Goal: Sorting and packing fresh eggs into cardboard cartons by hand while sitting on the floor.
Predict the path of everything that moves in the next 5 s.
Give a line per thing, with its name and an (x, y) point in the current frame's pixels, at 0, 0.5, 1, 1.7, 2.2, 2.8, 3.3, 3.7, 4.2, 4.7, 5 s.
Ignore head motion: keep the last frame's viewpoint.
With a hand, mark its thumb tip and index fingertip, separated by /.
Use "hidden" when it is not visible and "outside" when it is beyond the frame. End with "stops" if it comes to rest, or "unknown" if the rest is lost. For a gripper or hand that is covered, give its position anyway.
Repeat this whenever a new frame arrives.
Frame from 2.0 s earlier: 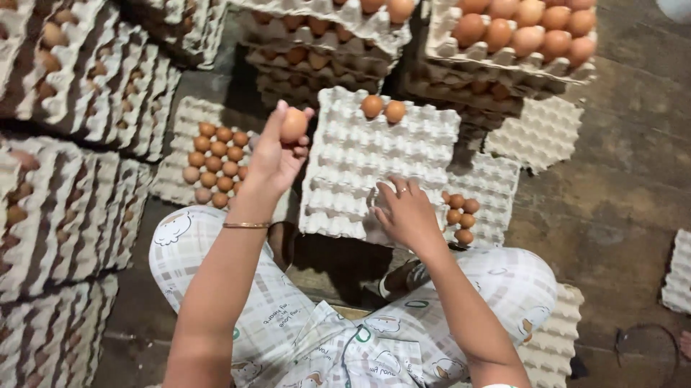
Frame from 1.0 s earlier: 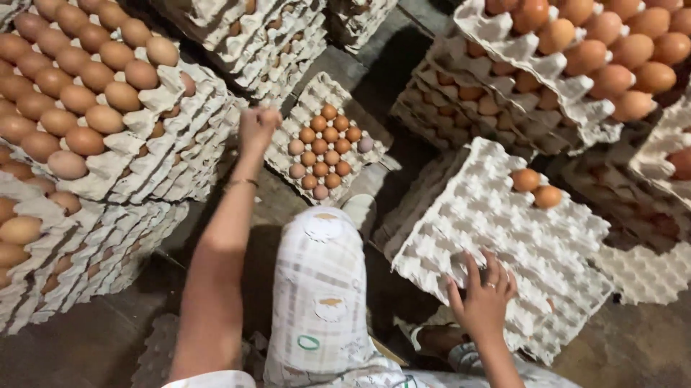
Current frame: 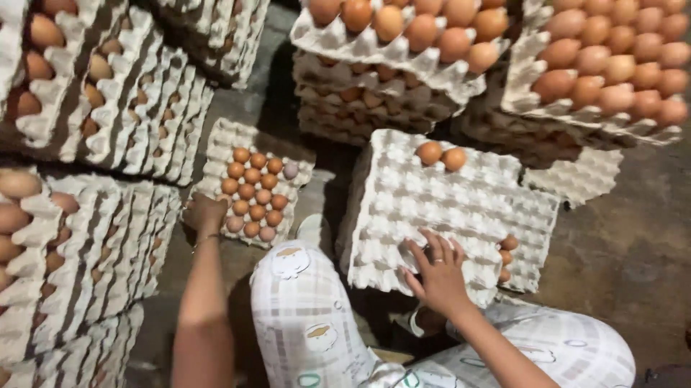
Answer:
brown egg: (429, 153) (429, 153) (419, 146) (437, 221) (443, 229) (462, 245) (465, 253) (462, 255) (459, 255) (442, 233) (450, 237)
left hand: (225, 199)/(198, 197) (409, 166)/(415, 141) (408, 160)/(407, 135) (430, 196)/(426, 189) (425, 218)/(425, 191) (420, 204)/(446, 213) (412, 204)/(436, 204) (409, 202)/(434, 205) (419, 205)/(434, 204) (420, 220)/(416, 195) (414, 198)/(425, 203)
right hand: (401, 269)/(406, 241) (413, 279)/(409, 247) (421, 280)/(419, 252) (451, 248)/(454, 223) (440, 236)/(437, 211) (435, 232)/(440, 211) (440, 240)/(441, 217) (438, 247)/(439, 217) (439, 242)/(432, 211) (555, 253)/(577, 246) (525, 252)/(527, 230)

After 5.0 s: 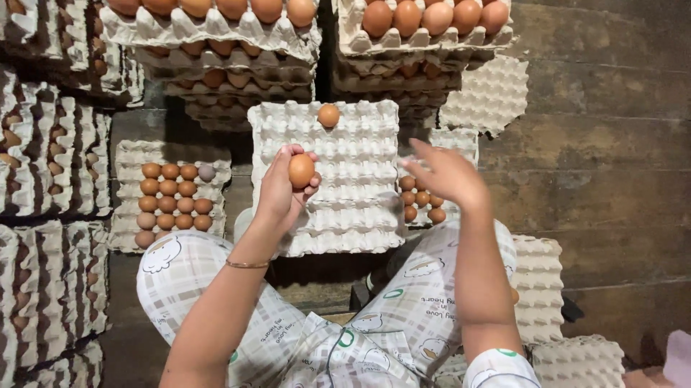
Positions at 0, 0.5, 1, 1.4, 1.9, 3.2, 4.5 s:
brown egg: (300, 169) (291, 180) outside (98, 246) (129, 219) stops
brown egg: (328, 115) (328, 115) (328, 115) (328, 115) (328, 115) (331, 98) (319, 150)
left hand: (284, 150)/(298, 151) (265, 145)/(295, 162) outside (115, 245)/(109, 242) (147, 217)/(133, 216) (323, 112)/(328, 80) (319, 149)/(327, 124)
right hand: (411, 165)/(414, 146) (319, 219)/(314, 190) (313, 227)/(312, 195) (322, 225)/(319, 191) (327, 225)/(324, 195) (338, 228)/(326, 199) (336, 233)/(329, 207)

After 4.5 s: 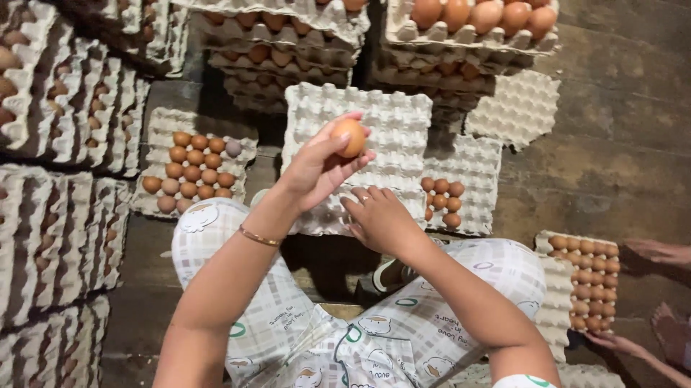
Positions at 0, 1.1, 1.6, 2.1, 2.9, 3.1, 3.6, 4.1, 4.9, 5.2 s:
brown egg: (348, 137) (156, 213) (159, 215) (163, 218) (137, 207) stops
cardboard egg tray: (354, 160) (354, 160) (354, 160) (354, 160) (350, 157) (352, 153) (353, 153) (352, 144) (94, 295) (135, 314)
left hand: (346, 137)/(355, 114) (147, 211)/(153, 207) (169, 212)/(168, 218) (172, 208)/(158, 217) (292, 84)/(276, 85) (305, 112)/(281, 111) (303, 119)/(279, 120) (288, 118)/(282, 114) (76, 359)/(29, 358) (125, 371)/(113, 369)
right hand: (350, 226)/(345, 199) (366, 249)/(354, 221) (370, 251)/(364, 227) (360, 233)/(342, 210) (406, 174)/(430, 153) (406, 183)/(431, 157) (413, 175)/(434, 154) (419, 167)/(436, 150) (242, 284)/(208, 215) (245, 250)/(222, 205)

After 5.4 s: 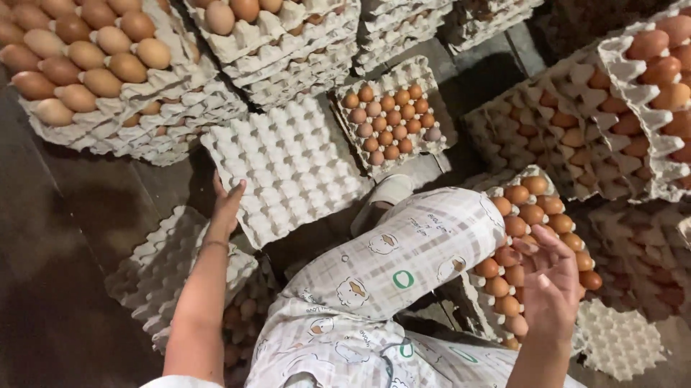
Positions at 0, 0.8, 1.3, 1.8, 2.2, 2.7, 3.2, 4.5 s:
cardboard egg tray: (286, 170) (306, 173) stops
brown egg: hidden (511, 233) (511, 233) (511, 233) (543, 238) (590, 246) (610, 281) hidden
brown egg: hidden (538, 259) (538, 259) (538, 259) (538, 259) (567, 287) (597, 317) (618, 361)
left hand: (244, 184)/(219, 169) (540, 186)/(550, 148) (523, 235)/(523, 212) (519, 240)/(517, 210) (545, 247)/(558, 220) (597, 269)/(620, 248) (610, 297)/(626, 279) (561, 321)/(558, 322)
right hand: (541, 277)/(546, 234) (571, 342)/(580, 332) (540, 319)/(549, 309) (536, 297)/(546, 285) (527, 271)/(541, 263) (515, 258)/(531, 252) (616, 312)/(619, 314) (649, 354)/(641, 348)

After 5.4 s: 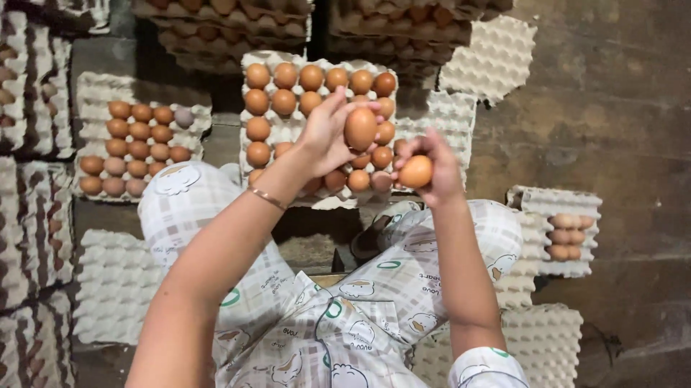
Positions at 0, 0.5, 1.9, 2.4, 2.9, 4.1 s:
brown egg: (361, 128) (379, 155) (437, 139) (439, 149) stops
brown egg: (416, 171) (379, 171) hidden (443, 158) (433, 161) (435, 166)
left hand: (339, 82)/(376, 101) (386, 161)/(371, 137) (349, 170)/(337, 119) (346, 169)/(334, 118) (346, 168)/(334, 117) (261, 127)/(245, 103)
right hand: (435, 128)/(408, 155) (368, 180)/(374, 155) (432, 145)/(438, 132) (436, 154)/(448, 146) (433, 163)/(440, 152) (328, 143)/(337, 137)

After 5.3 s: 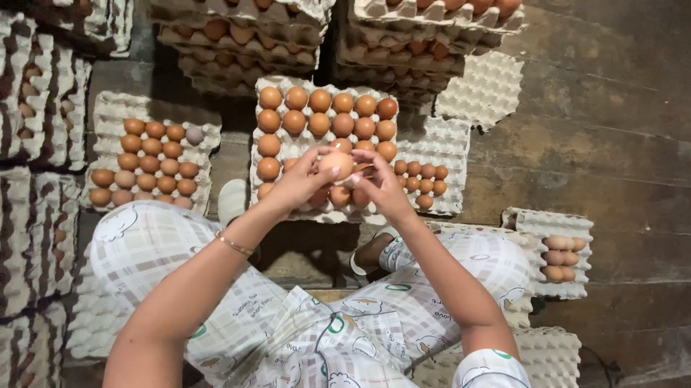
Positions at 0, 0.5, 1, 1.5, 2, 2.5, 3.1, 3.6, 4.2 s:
light brown egg: (336, 166) (344, 148) (366, 161) (373, 156) (418, 147) (439, 154) (423, 154) (430, 153) (442, 151)
left hand: (337, 168)/(335, 147) (355, 167)/(351, 130) (352, 179)/(372, 144) (358, 170)/(376, 140) (342, 191)/(341, 154) (343, 180)/(349, 167) (343, 180)/(349, 159) (348, 205)/(347, 173) (338, 201)/(331, 168)
right hand: (351, 177)/(354, 149) (374, 155)/(371, 152) (373, 156)/(371, 149) (390, 159)/(382, 143) (421, 152)/(430, 133) (443, 151)/(456, 148) (418, 157)/(430, 150) (423, 141)/(438, 135) (368, 171)/(384, 156)

